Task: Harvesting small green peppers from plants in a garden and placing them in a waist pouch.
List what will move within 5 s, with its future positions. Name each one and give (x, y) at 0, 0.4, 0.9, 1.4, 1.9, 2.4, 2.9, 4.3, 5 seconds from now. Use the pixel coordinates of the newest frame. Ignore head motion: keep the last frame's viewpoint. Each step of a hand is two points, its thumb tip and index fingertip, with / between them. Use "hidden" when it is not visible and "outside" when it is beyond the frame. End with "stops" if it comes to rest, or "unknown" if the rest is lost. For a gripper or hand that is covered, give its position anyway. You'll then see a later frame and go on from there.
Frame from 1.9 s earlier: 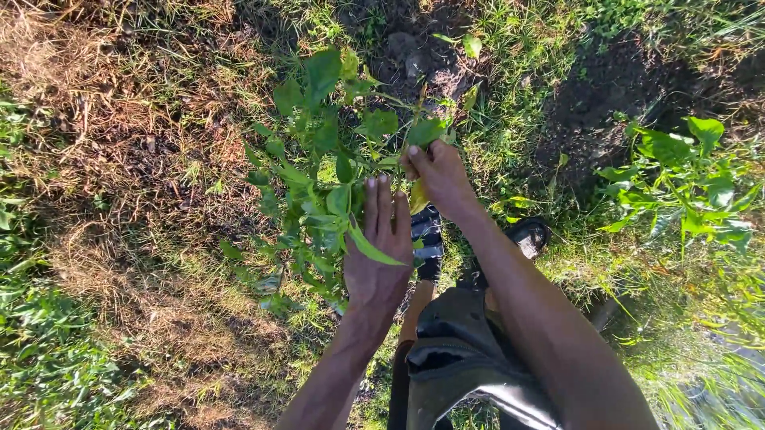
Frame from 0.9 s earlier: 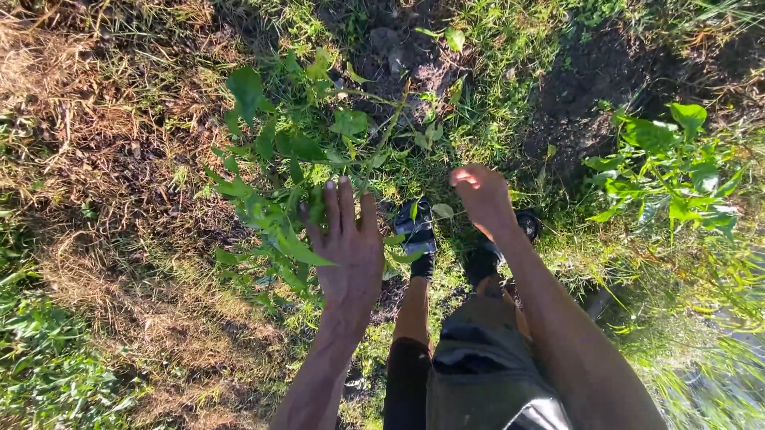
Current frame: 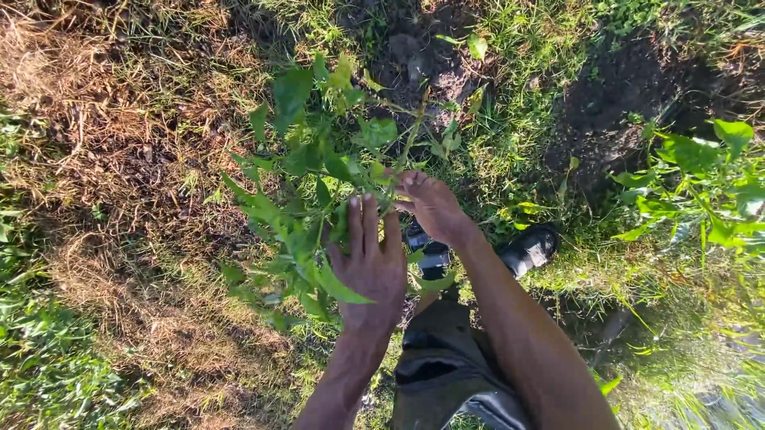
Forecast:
leafy green pepper plant: (311, 191) (304, 189) (304, 179) (301, 185) (298, 175) (297, 188) (287, 191) (456, 229) (456, 229)
left hand: (397, 241)/(388, 212) (379, 238)/(371, 210) (378, 231)/(374, 206) (382, 232)/(376, 206) (379, 231)/(374, 205) (383, 239)/(376, 211) (383, 248)/(379, 211) (599, 384)/(601, 337) (380, 384)/(321, 356)
right hand: (410, 176)/(401, 180) (452, 195)/(446, 192) (402, 196)/(390, 169) (466, 195)/(459, 187) (416, 169)/(415, 155) (449, 172)/(444, 175) (367, 80)/(376, 81) (618, 246)/(613, 223) (584, 334)/(569, 299)

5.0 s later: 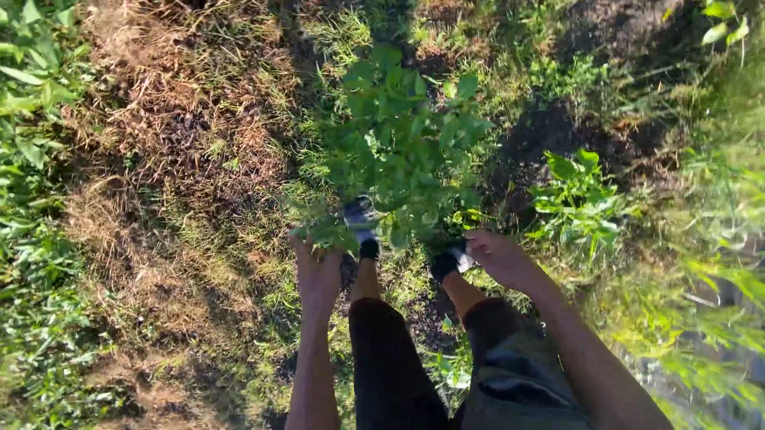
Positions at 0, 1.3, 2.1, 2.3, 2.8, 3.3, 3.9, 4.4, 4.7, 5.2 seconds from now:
leafy green pepper plant: (397, 149) (468, 142) (460, 143) (436, 143) (385, 160) (385, 160) (385, 160) (360, 138) (340, 134) (331, 135)
left hand: (336, 247)/(302, 229) (253, 174)/(247, 149) (288, 201)/(278, 170) (311, 221)/(295, 182) (355, 336)/(308, 276) (418, 398)/(362, 345) (539, 152)/(563, 103) (373, 160)/(374, 156) (371, 172)/(374, 162) (363, 174)/(364, 157)
right hand: (470, 248)/(468, 232) (443, 158)/(476, 138) (441, 169)/(450, 152) (447, 193)/(446, 175) (607, 311)/(600, 275) (669, 357)/(654, 327) (567, 251)/(566, 234) (452, 105)/(449, 94) (406, 106)/(410, 104) (420, 116)/(422, 115)

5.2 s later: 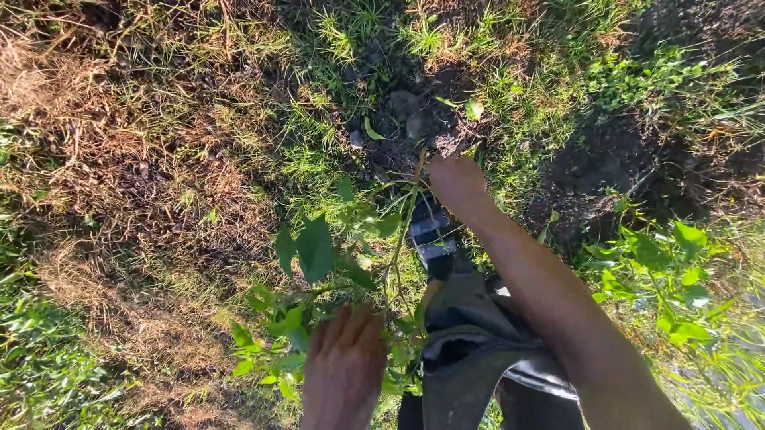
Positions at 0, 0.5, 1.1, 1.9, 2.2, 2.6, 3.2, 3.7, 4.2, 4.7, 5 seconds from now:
leafy green pepper plant: (329, 293) (330, 298) (393, 312) (393, 312) (393, 312) (393, 312) hidden hidden hidden hidden hidden
left hand: (382, 346)/(379, 313) (390, 344)/(384, 314) outside unknown
right hand: (441, 181)/(443, 175) (437, 155)/(437, 157) outside unknown

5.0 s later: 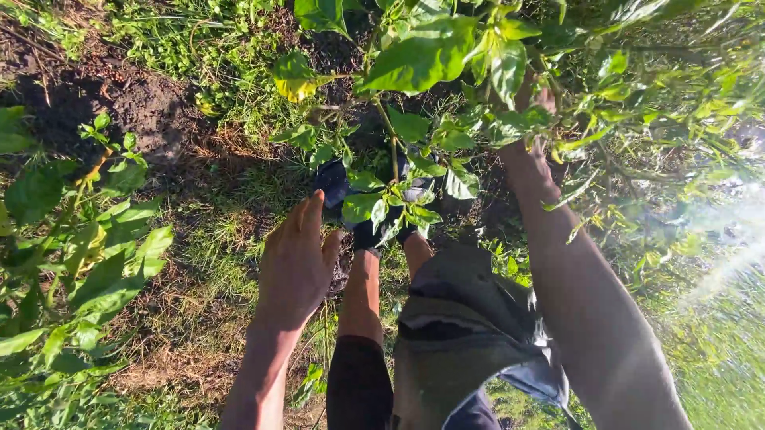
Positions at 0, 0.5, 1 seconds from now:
right hand: (515, 128)/(537, 93) (521, 96)/(535, 69) (552, 134)/(542, 114)

